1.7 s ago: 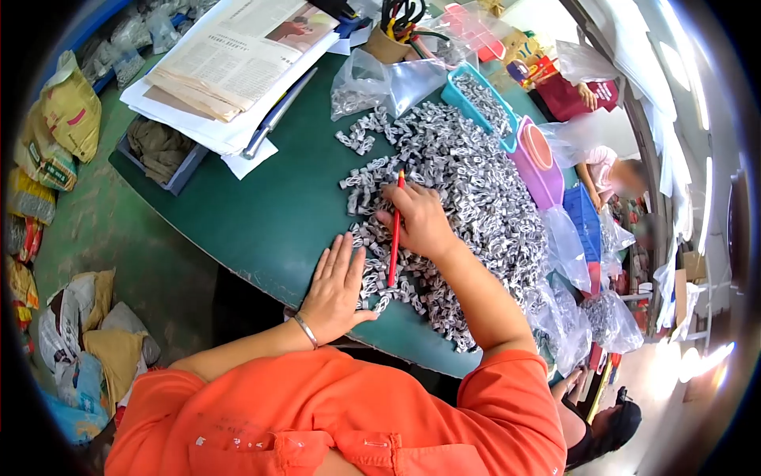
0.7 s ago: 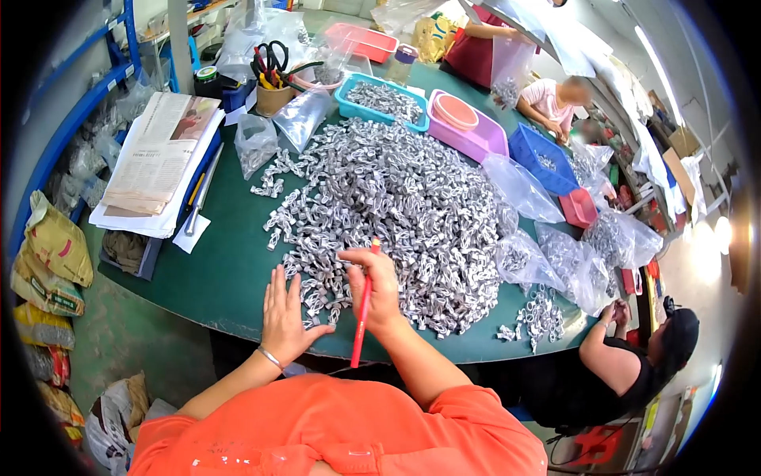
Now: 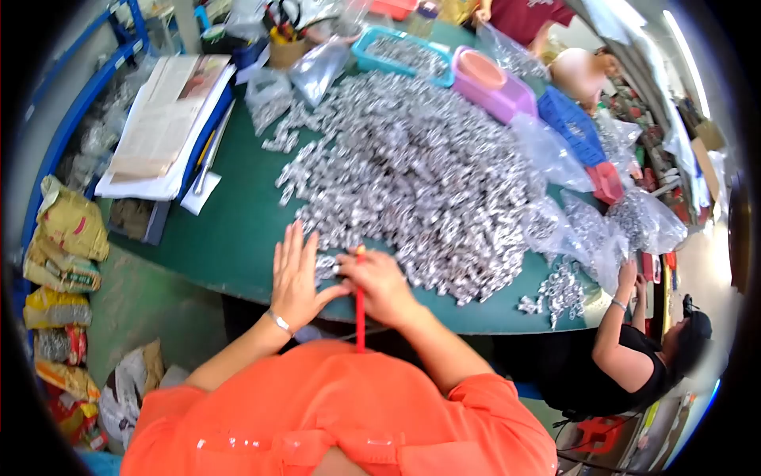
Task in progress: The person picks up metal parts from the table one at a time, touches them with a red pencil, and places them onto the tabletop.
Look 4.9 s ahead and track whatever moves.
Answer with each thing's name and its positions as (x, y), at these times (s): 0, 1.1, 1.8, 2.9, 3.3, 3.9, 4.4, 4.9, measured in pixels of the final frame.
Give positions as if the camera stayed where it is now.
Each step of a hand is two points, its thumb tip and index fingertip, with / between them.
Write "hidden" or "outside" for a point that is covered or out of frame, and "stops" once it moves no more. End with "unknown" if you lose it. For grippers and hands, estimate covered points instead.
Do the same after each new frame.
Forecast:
red pencil: (360, 303) (392, 317) (400, 334) (383, 309) (391, 329) (397, 333) (380, 307) (397, 324)
silver metal part: hidden (371, 283) (367, 309) hidden hidden hidden hidden hidden
silver metal part: hidden hidden (366, 287) (366, 287) (360, 306) (367, 314) hidden hidden
silver metal part: hidden hidden (368, 284) (368, 284) (368, 284) (368, 284) (369, 285) (356, 308)
left hand: (346, 288)/(312, 232) (348, 298)/(351, 271) (355, 317)/(357, 305) (335, 336)/(336, 323) (349, 315)/(352, 299) (348, 323)/(352, 310) (336, 335)/(338, 320) (344, 314)/(347, 301)
right hand: (347, 285)/(346, 270) (381, 291)/(398, 295) (379, 312)/(395, 302) (373, 299)/(389, 298) (371, 315)/(392, 313) (377, 324)/(402, 317) (367, 299)/(379, 298) (376, 302)/(392, 302)

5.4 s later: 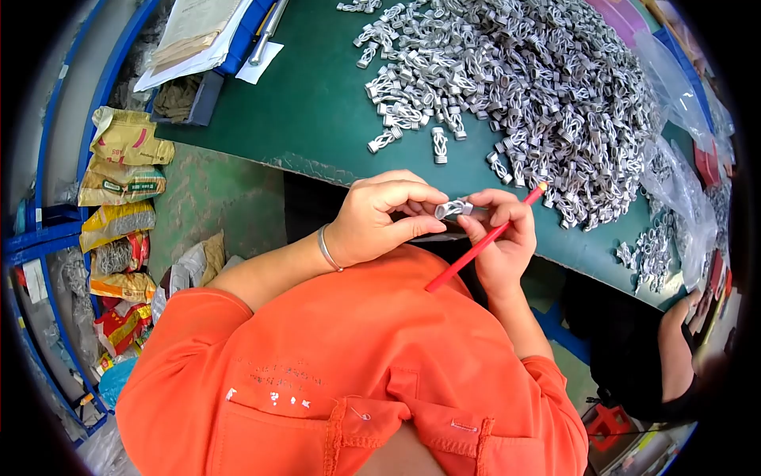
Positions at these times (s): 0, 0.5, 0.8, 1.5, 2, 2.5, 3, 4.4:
red pencil: (486, 239) (479, 218) (455, 180) (477, 224) (483, 235) (476, 158) (488, 223) (469, 144)
silver metal part: (453, 209) (416, 222) hidden hidden hidden hidden hidden hidden
silver metal part: (440, 145) (440, 145) (439, 143) (436, 194) (428, 216) hidden hidden hidden
silver metal part: hidden hidden (453, 122) (453, 122) (453, 122) (460, 123) (435, 190) hidden
left hand: (433, 220)/(442, 200) (404, 225)/(407, 210) (398, 218)/(406, 209) (415, 206)/(417, 186) (408, 218)/(410, 207) (401, 237)/(415, 222) (419, 197)/(425, 174) (399, 233)/(408, 222)
right hand: (463, 217)/(492, 221) (463, 191)/(480, 202) (441, 163)/(460, 158) (450, 203)/(480, 203) (450, 205)/(483, 209) (469, 143)/(484, 142) (460, 192)/(484, 193) (454, 130)/(473, 128)

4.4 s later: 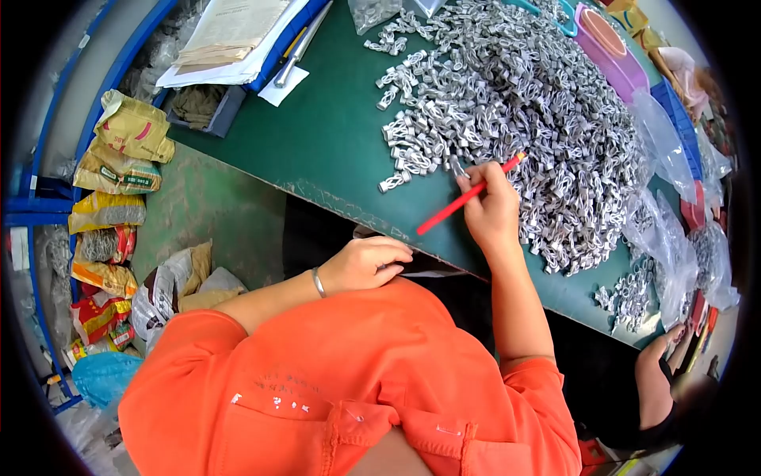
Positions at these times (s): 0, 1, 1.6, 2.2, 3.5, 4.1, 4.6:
red pencil: (471, 194) (479, 260) (431, 220) (480, 236) (487, 297) (473, 272) (479, 283)
silver metal part: (458, 168) (429, 238) hidden hidden hidden hidden hidden
silver metal part: hidden hidden (402, 201) (435, 223) (449, 261) hidden hidden
silver metal part: hidden hidden hidden (449, 233) (449, 233) (451, 241) (448, 254)
left hand: (398, 268)/(408, 258) (410, 244)/(412, 235) (388, 233)/(391, 216) (424, 222)/(430, 209) (428, 264)/(433, 247) (426, 253)/(431, 233) (430, 261)/(436, 242)
right hand: (458, 180)/(476, 180) (453, 237)/(482, 239) (416, 228)/(412, 200) (474, 223)/(484, 216) (461, 272)/(497, 277) (454, 254)/(477, 259) (453, 265)/(487, 267)

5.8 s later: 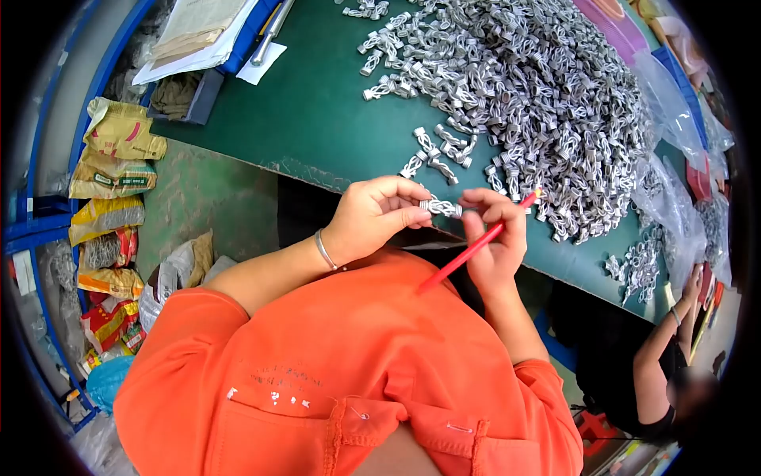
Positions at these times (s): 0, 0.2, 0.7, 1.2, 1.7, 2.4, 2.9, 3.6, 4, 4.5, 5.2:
red pencil: (478, 244) (474, 240) (466, 237) (470, 245) (471, 247) (467, 199) (469, 240) (454, 241) (466, 228) (467, 231) (471, 248)
silver metal part: (441, 208) (440, 216) (414, 234) hidden hidden hidden hidden hidden hidden hidden hidden
silver metal part: (427, 195) (427, 195) (427, 195) (433, 215) (431, 219) hidden hidden hidden hidden hidden hidden
silver metal part: (444, 170) (444, 170) (444, 170) (444, 170) (444, 170) (443, 171) (426, 210) (408, 227) hidden hidden hidden
silver metal part: (413, 164) (413, 164) (413, 164) (413, 164) (413, 164) (413, 164) (413, 164) (410, 166) (422, 181) (430, 199) hidden
left hand: (421, 211)/(426, 199) (424, 223)/(429, 203) (399, 241)/(406, 228) (417, 219)/(422, 206) (414, 229)/(418, 203) (400, 239)/(407, 224) (408, 216)/(410, 203) (403, 194)/(401, 172) (400, 170)/(407, 169) (410, 184)/(420, 185) (418, 216)/(424, 205)
right hand: (462, 211)/(485, 217) (457, 216)/(477, 214) (442, 222)/(467, 225) (443, 224)/(469, 230) (452, 226)/(477, 222) (452, 188)/(471, 186) (445, 220)/(472, 217) (425, 237)/(447, 236) (454, 203)/(465, 207) (453, 206)/(472, 205) (449, 226)/(471, 233)

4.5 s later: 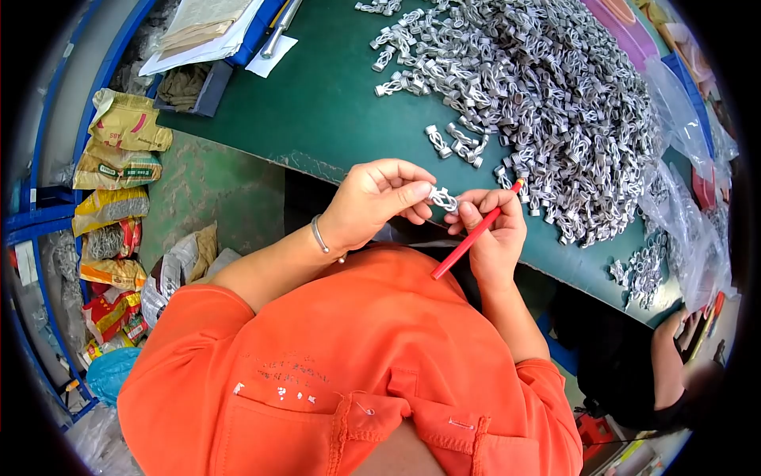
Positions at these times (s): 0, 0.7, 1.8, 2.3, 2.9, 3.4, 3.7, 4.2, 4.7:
red pencil: (477, 231) (480, 248) (483, 239) (490, 181) (489, 229) (492, 202) (491, 197) (481, 232) (496, 187)
silver metal part: (438, 142) (438, 142) (448, 212) hidden hidden hidden hidden hidden hidden
silver metal part: (467, 154) (467, 154) (467, 154) (466, 153) (448, 196) (424, 228) hidden hidden hidden
silver metal part: hidden hidden hidden hidden (464, 157) (464, 157) (465, 158) (450, 196) (418, 228)
left hand: (422, 182)/(431, 184) (428, 215)/(435, 203) (425, 213)/(429, 208) (417, 223)/(425, 210) (425, 202)/(430, 178) (414, 238)/(420, 223) (414, 225)/(420, 212) (433, 208)/(442, 179) (409, 240)/(418, 224)
right hand: (463, 206)/(483, 205) (459, 226)/(480, 233) (469, 217)/(482, 226) (481, 170)/(484, 164) (461, 207)/(485, 204) (479, 184)/(493, 189) (476, 176)/(489, 182) (459, 205)/(481, 212) (483, 168)/(498, 171)

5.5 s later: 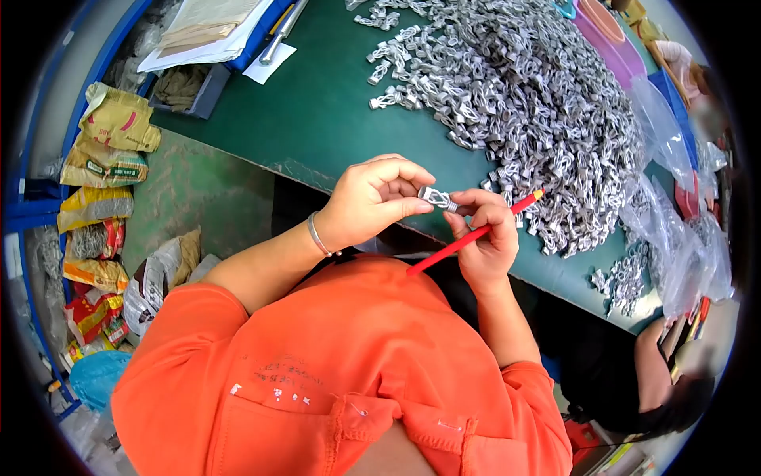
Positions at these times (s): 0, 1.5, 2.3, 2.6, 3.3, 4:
red pencil: (474, 234) (488, 269) (479, 257) (485, 257) (459, 109) (501, 215)
silver metal part: hidden (497, 205) (453, 225) (424, 243) hidden hidden
left hand: (423, 207)/(429, 183) (423, 240)/(429, 225) (434, 235)/(445, 205) (406, 251)/(413, 240) (436, 62)/(434, 53) (456, 229)/(473, 144)
right hand: (448, 211)/(472, 221) (469, 244)/(491, 257) (462, 235)/(484, 241) (463, 234)/(489, 240) (440, 104)/(459, 77) (484, 193)/(491, 184)

